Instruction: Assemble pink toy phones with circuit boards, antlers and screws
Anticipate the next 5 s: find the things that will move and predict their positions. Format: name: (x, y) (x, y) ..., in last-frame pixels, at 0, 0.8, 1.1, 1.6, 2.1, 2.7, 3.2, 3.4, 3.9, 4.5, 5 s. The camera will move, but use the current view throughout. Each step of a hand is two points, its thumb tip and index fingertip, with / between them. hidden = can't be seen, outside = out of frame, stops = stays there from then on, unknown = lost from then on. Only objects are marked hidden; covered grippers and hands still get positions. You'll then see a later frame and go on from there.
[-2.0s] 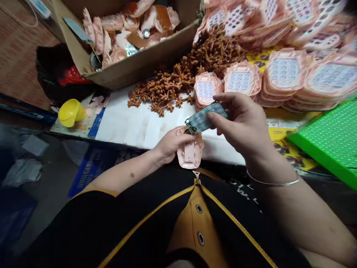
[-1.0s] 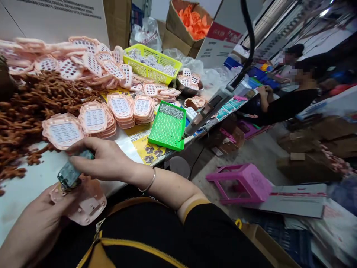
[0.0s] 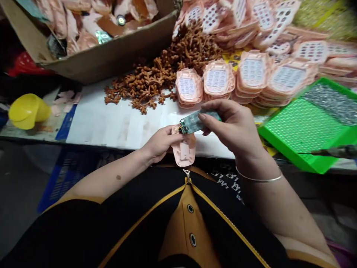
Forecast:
green circuit board: (199, 121) (199, 122) (208, 116) (214, 118) (217, 121) (216, 125) (207, 124) (208, 127) (194, 145) stops
left hand: (190, 137)/(190, 134) (190, 141)/(192, 135) (192, 139)/(191, 130) (197, 144)/(199, 136) (196, 141)/(196, 138) (200, 141)/(199, 140) (195, 141)/(199, 139) (195, 141)/(198, 139) (194, 138)/(197, 131) (196, 137)/(201, 131) (196, 138)/(198, 133)
right hand: (198, 116)/(200, 109) (196, 118)/(195, 109) (205, 115)/(204, 106) (213, 115)/(211, 106) (215, 129)/(214, 108) (216, 121)/(220, 126) (212, 125)/(204, 123) (212, 131)/(207, 126) (201, 158)/(193, 154) (196, 159)/(191, 156) (197, 161)/(191, 156)

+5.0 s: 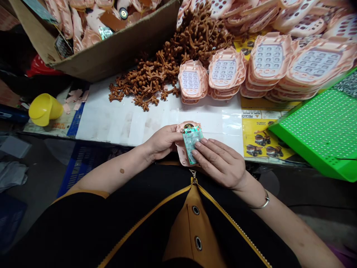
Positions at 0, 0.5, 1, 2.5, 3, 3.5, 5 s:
pink phone back shell: (184, 147) (183, 146) (185, 145) (188, 134) (194, 136) (265, 152) (276, 156)
green circuit board: (194, 144) (192, 143) (188, 142) (190, 133) (196, 136) (266, 152) (276, 157)
left hand: (196, 136)/(200, 131) (188, 137)/(196, 129) (194, 133)/(196, 132) (199, 135)/(197, 119) (208, 137)/(206, 121) (286, 162)/(283, 148) (295, 163)/(294, 151)
right hand: (197, 160)/(190, 155) (196, 156)/(190, 151) (186, 158)/(186, 148) (197, 140)/(190, 126) (206, 145)/(204, 128) unknown

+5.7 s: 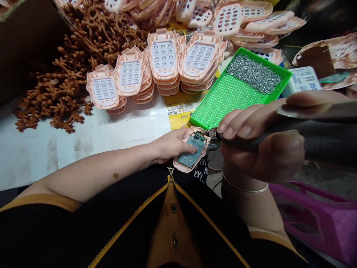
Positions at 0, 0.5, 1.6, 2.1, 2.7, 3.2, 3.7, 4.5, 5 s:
pink phone back shell: (191, 150) (191, 150) (190, 150) (190, 150) (192, 149) (192, 148) (175, 137) stops
green circuit board: (192, 150) (192, 150) (191, 150) (191, 150) (193, 149) (193, 148) (175, 137) stops
electric screwdriver: (301, 136) (299, 136) hidden hidden outside outside (297, 188) (278, 189) (275, 182)
left hand: (200, 154)/(205, 144) (200, 154)/(205, 144) (198, 153)/(201, 145) (197, 153)/(202, 146) (202, 153)/(203, 143) (202, 152)/(202, 140) (183, 139)/(184, 124) (181, 141)/(184, 127) (181, 140)/(186, 124)

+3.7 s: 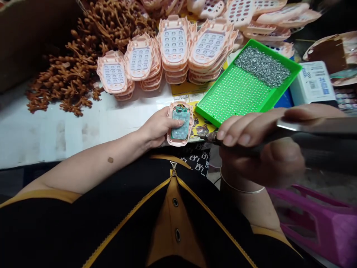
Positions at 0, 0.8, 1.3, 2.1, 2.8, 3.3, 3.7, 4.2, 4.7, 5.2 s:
pink phone back shell: (180, 124) (179, 124) (180, 124) (179, 124) (179, 127) (177, 131) (177, 131) (180, 130) (180, 129) (170, 118)
green circuit board: (180, 124) (180, 124) (180, 124) (180, 124) (180, 127) (178, 131) (178, 131) (181, 129) (181, 128) (171, 126)
electric screwdriver: (301, 141) (284, 149) (281, 147) (279, 148) (286, 135) (257, 88) (237, 87) (226, 102) (216, 97) (298, 146)
left hand: (188, 125)/(189, 112) (186, 127)/(189, 114) (186, 126)/(191, 111) (186, 126)/(190, 113) (186, 130)/(190, 116) (185, 130)/(186, 120) (183, 131)/(185, 120) (187, 127)/(186, 119) (185, 126)/(185, 117) (174, 135)/(174, 110)
right hand: (282, 140)/(267, 151) (233, 148)/(218, 148) (221, 149)/(218, 148) (220, 153)/(216, 151) unknown

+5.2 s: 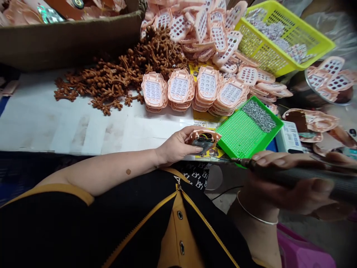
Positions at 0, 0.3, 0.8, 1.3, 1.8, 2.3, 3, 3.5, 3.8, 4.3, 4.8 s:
pink phone back shell: (203, 138) (195, 141) (123, 131) (97, 122) (88, 119) (122, 131) (127, 145) (130, 150) (131, 152) (131, 153) (113, 134)
green circuit board: (203, 145) (195, 147) (123, 131) (97, 122) (88, 121) (122, 131) (127, 145) (130, 150) (131, 152) (131, 153) (113, 134)
electric screwdriver: (307, 179) (287, 169) (258, 155) stops
brown plastic antlers: hidden hidden hidden hidden (124, 110) (133, 114) (146, 120) (145, 130) (147, 135) (144, 136) (118, 110)
left hand: (205, 153)/(207, 133) (201, 156)/(202, 137) (123, 129)/(130, 117) (96, 118)/(106, 112) (84, 118)/(99, 106) (125, 128)/(132, 121) (131, 144)/(142, 135) (133, 152)/(144, 145) (136, 156)/(146, 151) (137, 157)/(144, 152) (115, 132)/(126, 125)

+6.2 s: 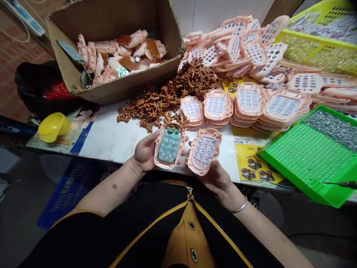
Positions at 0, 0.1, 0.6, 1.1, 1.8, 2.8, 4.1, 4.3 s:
pink phone back shell: (170, 147) (171, 144) (186, 140) (192, 143) (188, 150) (194, 156) (195, 156) (199, 154)
brown plastic antlers: (175, 124) (175, 119) (198, 123) (206, 132) (189, 131) (193, 144) (189, 143) (182, 133)
pink phone front shell with keypad: (204, 151) (202, 149) (200, 141) (201, 148) (190, 155) (197, 148) (202, 150) (206, 150)
left hand: (165, 134)/(183, 136) (163, 127)/(182, 132) (197, 149)/(186, 121) (205, 159)/(192, 125) (197, 149)/(194, 141) (200, 159)/(199, 145) (200, 157)/(200, 140) (191, 146)/(191, 135)
right hand: (213, 160)/(192, 148) (207, 161)/(190, 148) (189, 159)/(185, 149) (185, 162)/(183, 142) (194, 157)/(187, 152) (202, 158)/(197, 147) (204, 164)/(201, 151) (200, 168)/(210, 144)

